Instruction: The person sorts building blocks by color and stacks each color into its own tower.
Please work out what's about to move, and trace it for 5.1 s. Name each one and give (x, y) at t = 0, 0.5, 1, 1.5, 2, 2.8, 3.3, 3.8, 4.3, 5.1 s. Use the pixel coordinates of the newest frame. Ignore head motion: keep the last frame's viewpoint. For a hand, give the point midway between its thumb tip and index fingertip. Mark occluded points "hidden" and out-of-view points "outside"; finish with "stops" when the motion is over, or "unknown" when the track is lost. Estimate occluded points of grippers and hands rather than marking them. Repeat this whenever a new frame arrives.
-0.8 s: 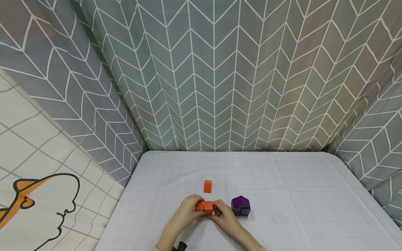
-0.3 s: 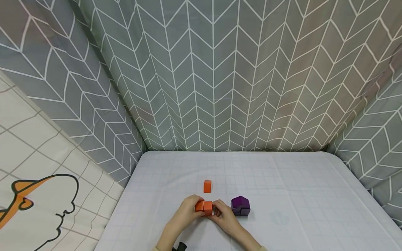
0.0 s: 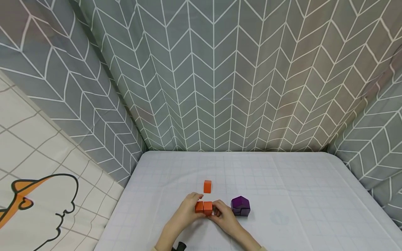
small orange block: (207, 186) (207, 186) (207, 186) (207, 186) (207, 187) (208, 184) (208, 184) (201, 172) (192, 158) (198, 165)
left hand: (203, 208) (202, 187) (207, 168) (206, 182) (206, 188) (205, 189) (205, 189) (199, 177) (190, 162) (196, 170)

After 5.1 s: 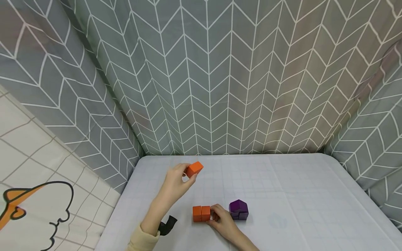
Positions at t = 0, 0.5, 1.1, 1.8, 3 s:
small orange block: (194, 169) (199, 184) (202, 201) (203, 207) (204, 208)
left hand: (193, 173) (197, 188) (200, 205) (199, 210) (200, 210)

